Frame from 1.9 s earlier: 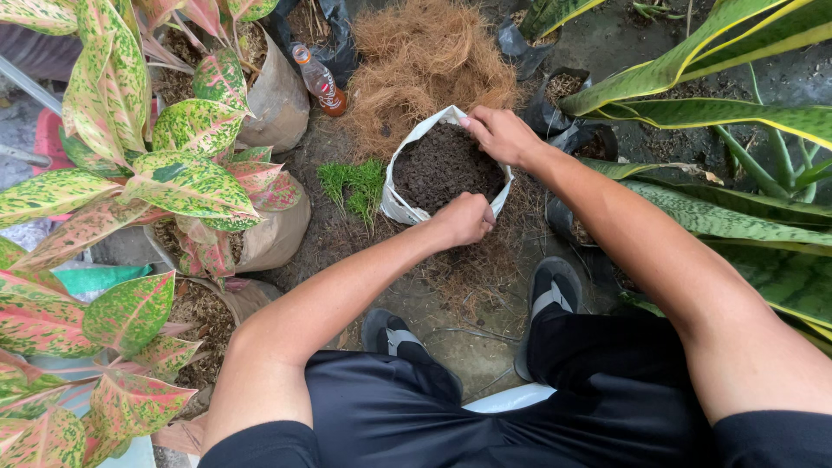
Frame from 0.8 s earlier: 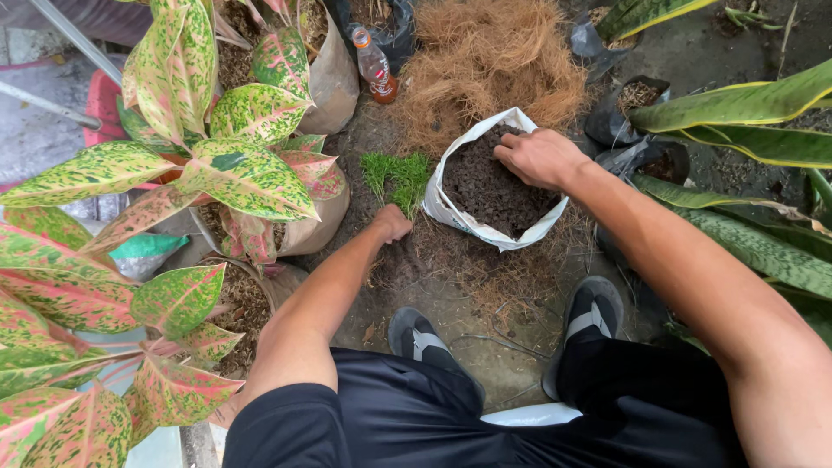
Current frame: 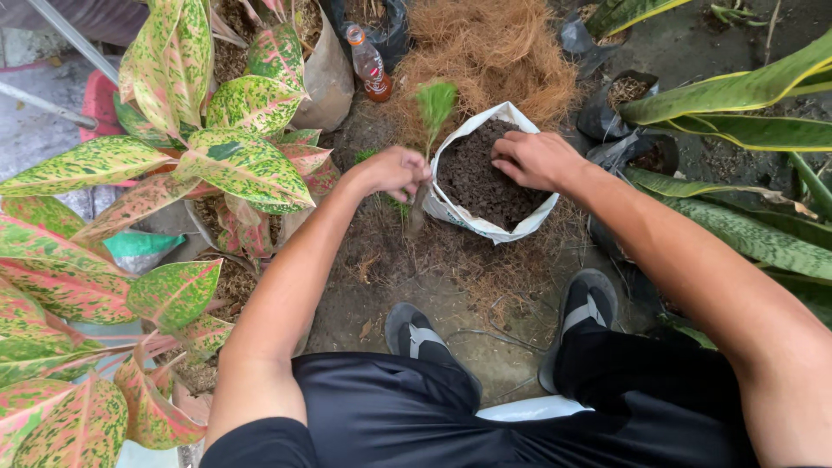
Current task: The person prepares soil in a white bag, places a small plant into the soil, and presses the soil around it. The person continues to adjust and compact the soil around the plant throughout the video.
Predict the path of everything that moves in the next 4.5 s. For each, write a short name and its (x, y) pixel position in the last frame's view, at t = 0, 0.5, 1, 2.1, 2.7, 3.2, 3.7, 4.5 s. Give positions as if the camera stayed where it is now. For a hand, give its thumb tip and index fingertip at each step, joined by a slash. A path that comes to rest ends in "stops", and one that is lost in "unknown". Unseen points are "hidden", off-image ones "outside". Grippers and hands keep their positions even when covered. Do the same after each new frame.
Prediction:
small green seedling: (432, 130) (532, 90) (552, 79) (493, 94) (499, 97) (499, 96) stops
left hand: (429, 173)/(429, 180) (515, 138)/(518, 131) (524, 202)/(520, 147) (478, 158)/(486, 153) (478, 166)/(496, 160) (485, 169)/(504, 152) (506, 221)/(509, 145) (500, 198)/(513, 151)
right hand: (497, 167)/(497, 157) (509, 155)/(501, 144) (530, 139)/(541, 146) (513, 154)/(524, 148) (524, 158)/(531, 151) (523, 158)/(530, 153) (525, 154)/(533, 148) (529, 151)/(535, 145)

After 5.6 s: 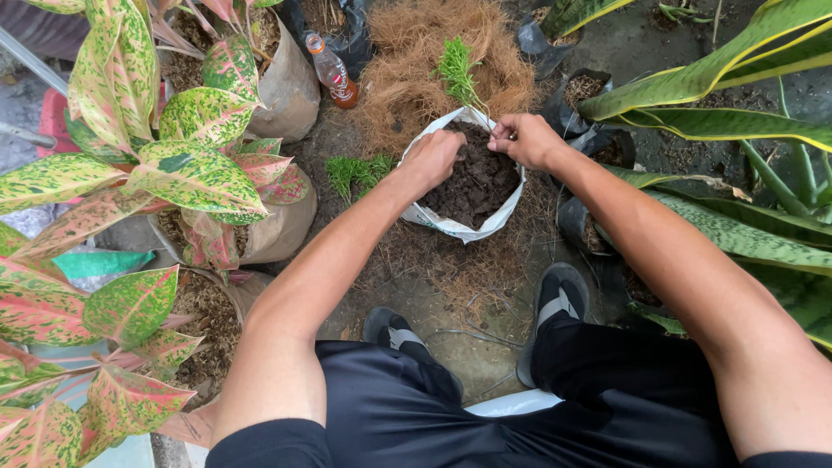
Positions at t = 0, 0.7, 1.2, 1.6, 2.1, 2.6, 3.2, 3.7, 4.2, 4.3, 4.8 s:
left hand: (446, 161)/(459, 152) (445, 161)/(463, 126) (451, 203)/(461, 144) (422, 192)/(460, 145) (427, 160)/(444, 152) (453, 195)/(452, 151) (443, 191)/(453, 161) (434, 169)/(450, 147) (437, 166)/(455, 146) (444, 159)/(458, 137) (445, 156)/(453, 148)

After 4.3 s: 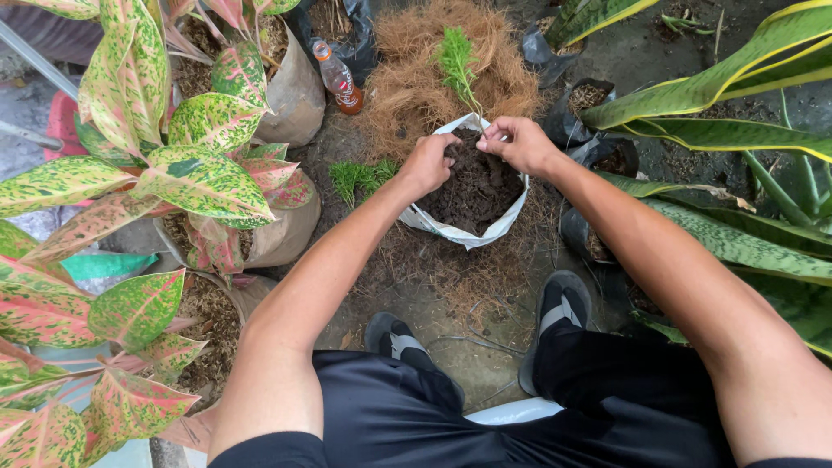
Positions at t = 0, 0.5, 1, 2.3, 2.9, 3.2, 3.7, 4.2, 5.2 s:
small green seedling: (462, 82) (461, 81) (461, 81) (474, 77) (478, 76) (477, 77) (477, 75) (479, 74) (488, 69)
left hand: (446, 164)/(460, 143) (448, 161)/(456, 153) (462, 166)/(453, 154) (449, 222)/(481, 200) (462, 221)/(475, 216) (461, 186)/(481, 175) (463, 183)/(468, 157) (462, 171)/(457, 160) (467, 166)/(469, 152)

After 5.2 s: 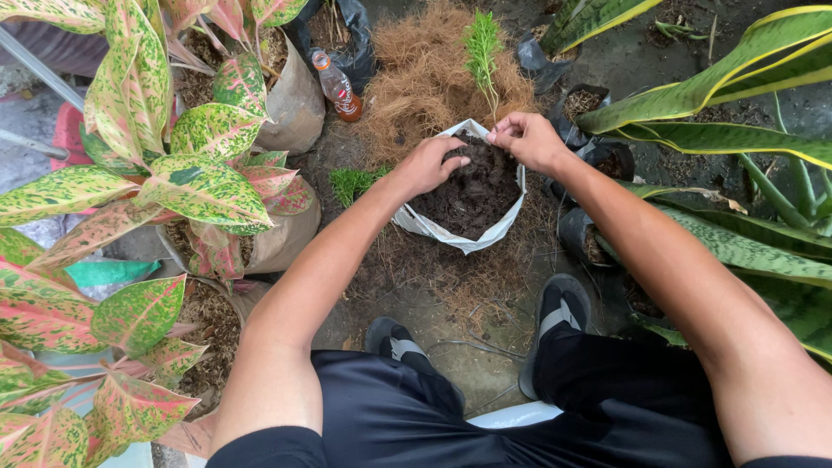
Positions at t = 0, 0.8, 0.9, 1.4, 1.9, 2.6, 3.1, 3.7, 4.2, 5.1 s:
small green seedling: (485, 72) (487, 71) (488, 70) (488, 71) (494, 68) (507, 63) (502, 63) (494, 65) stops
left hand: (466, 168)/(468, 153) (462, 172)/(468, 160) (456, 176)/(465, 158) (452, 167)/(467, 154) (481, 207)/(489, 169) (487, 208)/(483, 169) (464, 179)/(485, 153) (464, 198)/(463, 166) (465, 181)/(474, 153) (438, 180)/(469, 162)

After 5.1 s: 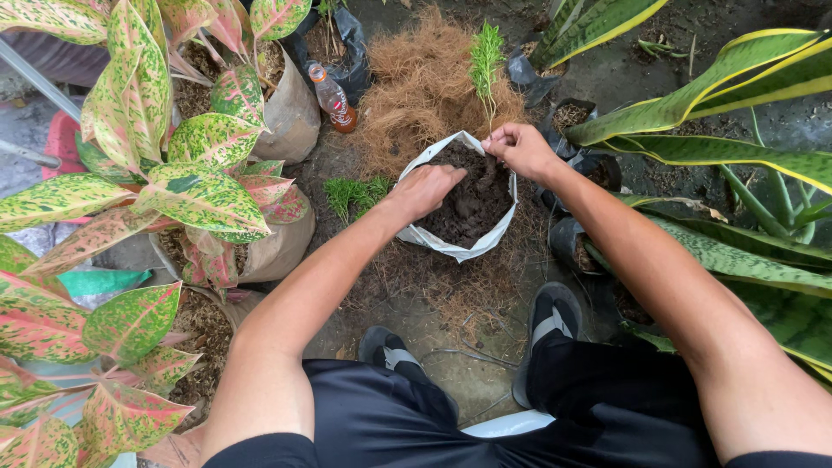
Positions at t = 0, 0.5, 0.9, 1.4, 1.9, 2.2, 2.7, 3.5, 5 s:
left hand: (432, 191)/(462, 173) (449, 187)/(476, 163) (456, 224)/(475, 215) (439, 199)/(468, 186) (461, 177)/(467, 163) (455, 181)/(471, 158) (446, 236)/(427, 163) (435, 193)/(431, 184) (455, 196)/(469, 173)

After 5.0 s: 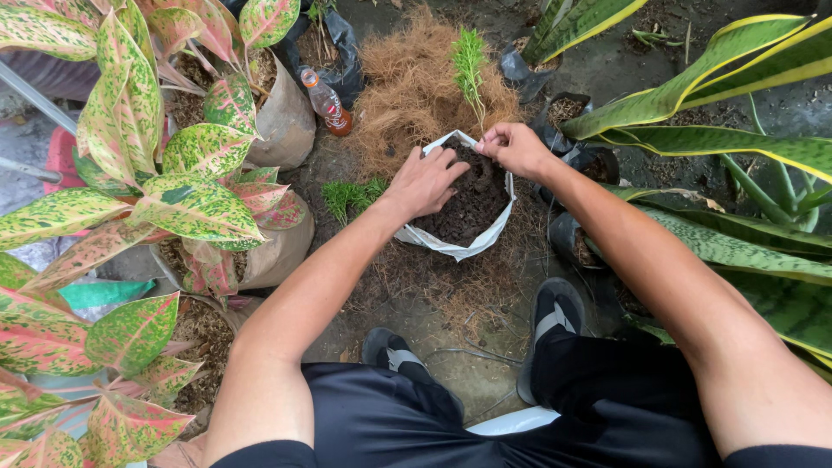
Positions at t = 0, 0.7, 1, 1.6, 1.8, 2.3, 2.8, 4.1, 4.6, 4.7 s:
left hand: (449, 194)/(462, 171) (466, 208)/(468, 205) (462, 191)/(461, 189) (485, 214)/(489, 209) (507, 240)/(513, 231) (457, 211)/(469, 197) (480, 224)/(502, 195) (477, 236)/(498, 207) (464, 218)/(483, 186) (460, 208)/(480, 177)

